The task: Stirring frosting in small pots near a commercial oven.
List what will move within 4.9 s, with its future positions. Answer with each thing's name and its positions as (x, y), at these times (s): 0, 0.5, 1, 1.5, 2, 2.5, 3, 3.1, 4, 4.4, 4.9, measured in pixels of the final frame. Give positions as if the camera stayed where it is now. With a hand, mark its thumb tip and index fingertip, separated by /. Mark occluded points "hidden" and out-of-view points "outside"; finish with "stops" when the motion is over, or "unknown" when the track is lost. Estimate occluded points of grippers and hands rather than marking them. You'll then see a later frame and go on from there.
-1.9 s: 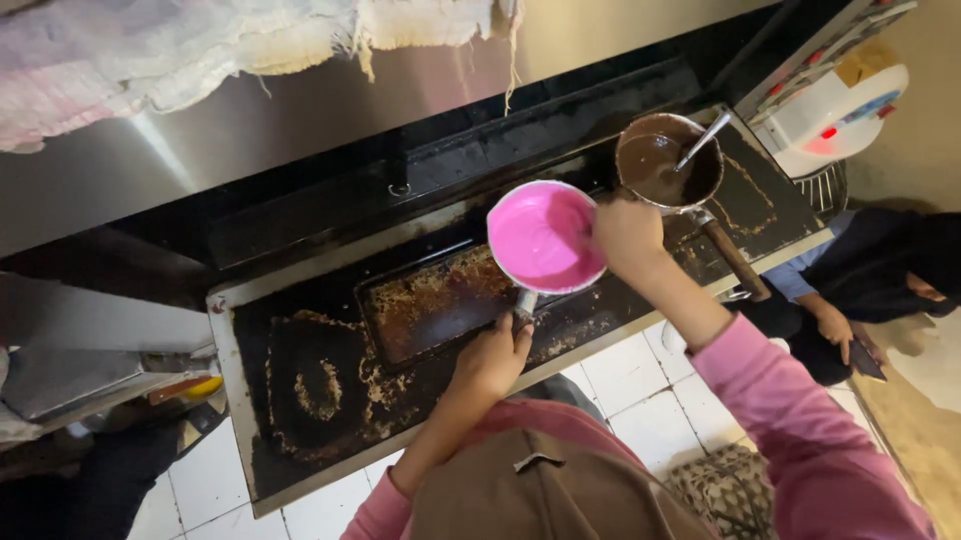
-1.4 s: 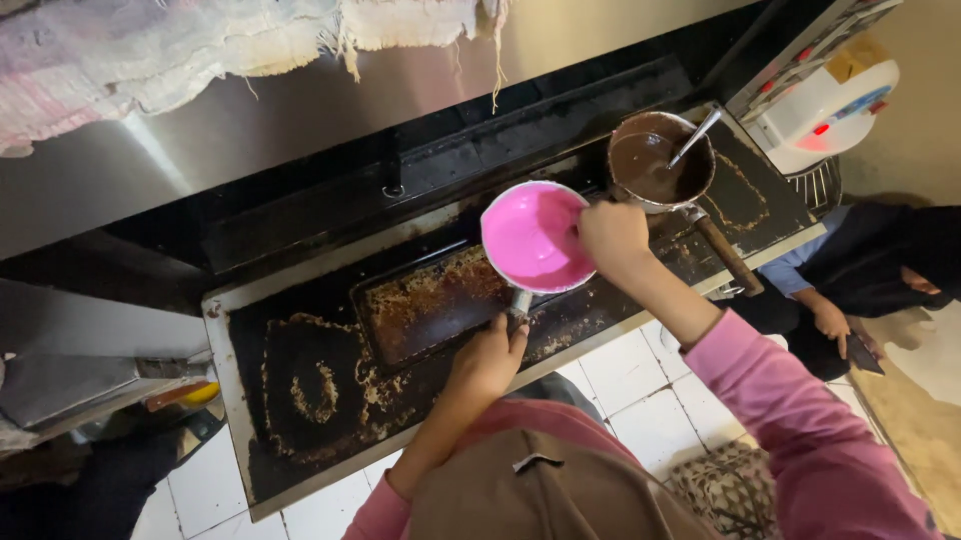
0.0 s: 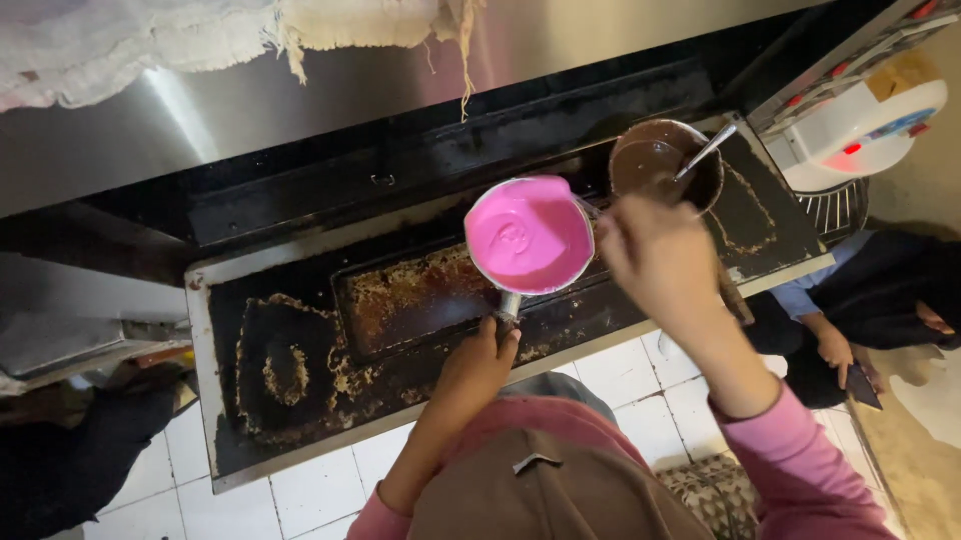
metal utensil coated in pink frosting: (592, 212) (562, 240) (569, 249) (566, 239) (577, 258) stops
saucepan of cream frosting: hidden hidden hidden hidden (389, 119) (361, 217) (377, 306) (380, 303) (391, 288) (385, 285) (373, 291)
metal fork coated in cream frosting: hidden hidden hidden hidden hidden (388, 266) (387, 304) (387, 306) (399, 289) (372, 263) (378, 250)
left hand: (514, 332)/(497, 333) (519, 314)/(504, 317) (414, 210)/(395, 219) (386, 145)/(367, 157) (383, 205)/(352, 205) (394, 344)/(368, 344) (430, 452)/(407, 457) (430, 450)/(415, 452) (438, 414)/(448, 423) (425, 414)/(436, 420) (420, 413)/(430, 417)
right hand: (612, 219)/(624, 222) (583, 258)/(590, 243) (579, 257)/(587, 242) (583, 253)/(594, 239) (571, 240)/(579, 204) (435, 302)/(415, 261) (415, 294)/(398, 277) (409, 292)/(396, 283) (411, 282)/(406, 274) (372, 263)/(373, 255) (384, 264)/(387, 255)

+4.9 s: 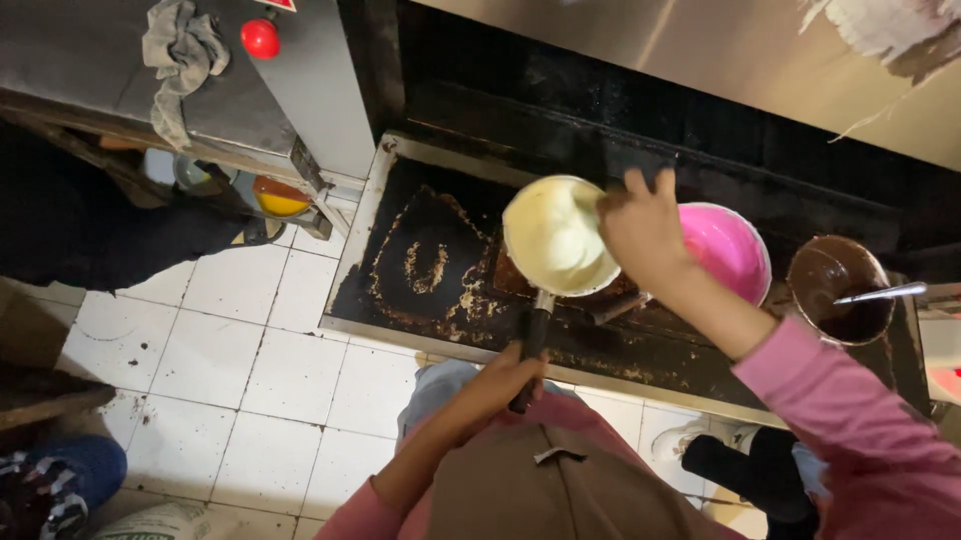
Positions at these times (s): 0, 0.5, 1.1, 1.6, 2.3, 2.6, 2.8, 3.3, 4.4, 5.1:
metal fork coated in cream frosting: (598, 206) (598, 201) (579, 237) (584, 235) (556, 226) (538, 201) (550, 194) (578, 193) (623, 244) (610, 272)
right hand: (593, 220)/(602, 214) (597, 206)/(603, 200) (602, 233)/(616, 236) (616, 230)/(613, 219) (587, 219)/(568, 211) (568, 194)/(561, 195) (585, 190)/(577, 190) (627, 195)/(601, 188) (652, 250)/(657, 254) (635, 279)/(644, 287)

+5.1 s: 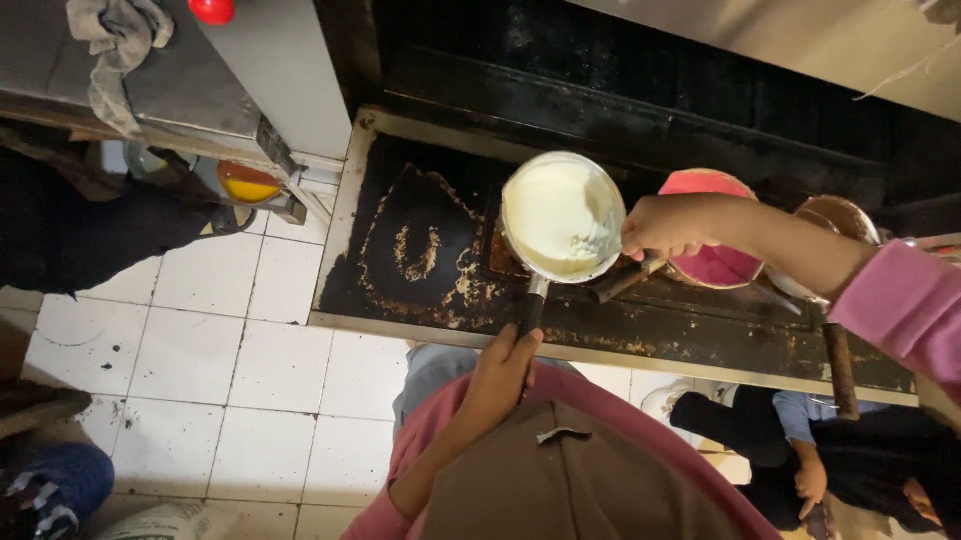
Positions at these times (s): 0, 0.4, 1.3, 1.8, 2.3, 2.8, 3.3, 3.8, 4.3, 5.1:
saucepan of cream frosting: (563, 218) (560, 219) (553, 214) (552, 211) (547, 217) (540, 216) (541, 215) (542, 216) (541, 218) (532, 215)
metal fork coated in cream frosting: (610, 247) (594, 267) (556, 169) (589, 177) (563, 166) (576, 241) (558, 204) (567, 214) (571, 232) (547, 228)
right hand: (636, 254)/(646, 261) (610, 273)/(618, 284) (600, 167)/(582, 153) (630, 200)/(626, 193) (604, 183)/(590, 169) (601, 247)/(607, 252) (587, 216)/(585, 210) (578, 215)/(593, 216) (584, 224)/(598, 222) (575, 229)/(568, 221)

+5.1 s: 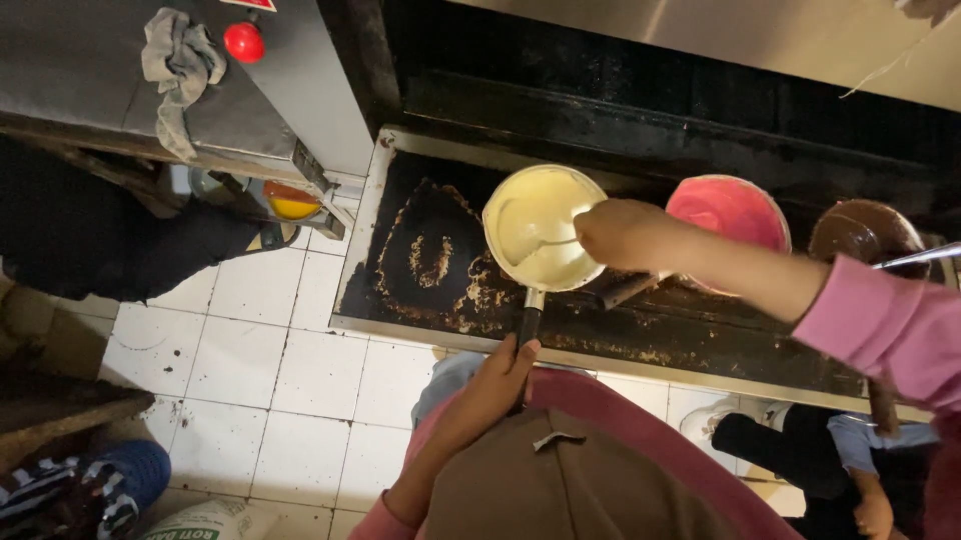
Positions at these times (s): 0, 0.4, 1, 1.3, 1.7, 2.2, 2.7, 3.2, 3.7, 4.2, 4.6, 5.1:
saucepan of cream frosting: (548, 228) (570, 246) (561, 251) (566, 249) (556, 245) (559, 245) (562, 241) (556, 244) (548, 235) stops
metal fork coated in cream frosting: (563, 241) (548, 239) (570, 296) (602, 280) (554, 243) (580, 201) (596, 218) (577, 254) (616, 236) (611, 229) (614, 227) (613, 218)
left hand: (535, 342)/(531, 357) (538, 364)/(521, 362) (537, 371)/(513, 371) (533, 371)/(512, 367) (530, 367)/(510, 366) (532, 358)/(523, 363) (534, 356)/(517, 359) (529, 354)/(517, 360) (525, 347)/(523, 365) (523, 348)/(521, 355) (524, 349)/(519, 359) (523, 348)/(515, 360)
right hand: (591, 242)/(584, 234) (569, 251)/(556, 261) (600, 303)/(597, 308) (646, 281)/(618, 274) (593, 238)/(586, 231) (610, 212)/(606, 206) (605, 236)/(608, 231) (607, 257)/(614, 251) (656, 272)/(657, 259) (663, 259)/(659, 241) (657, 254)/(654, 239) (648, 244)/(639, 229)

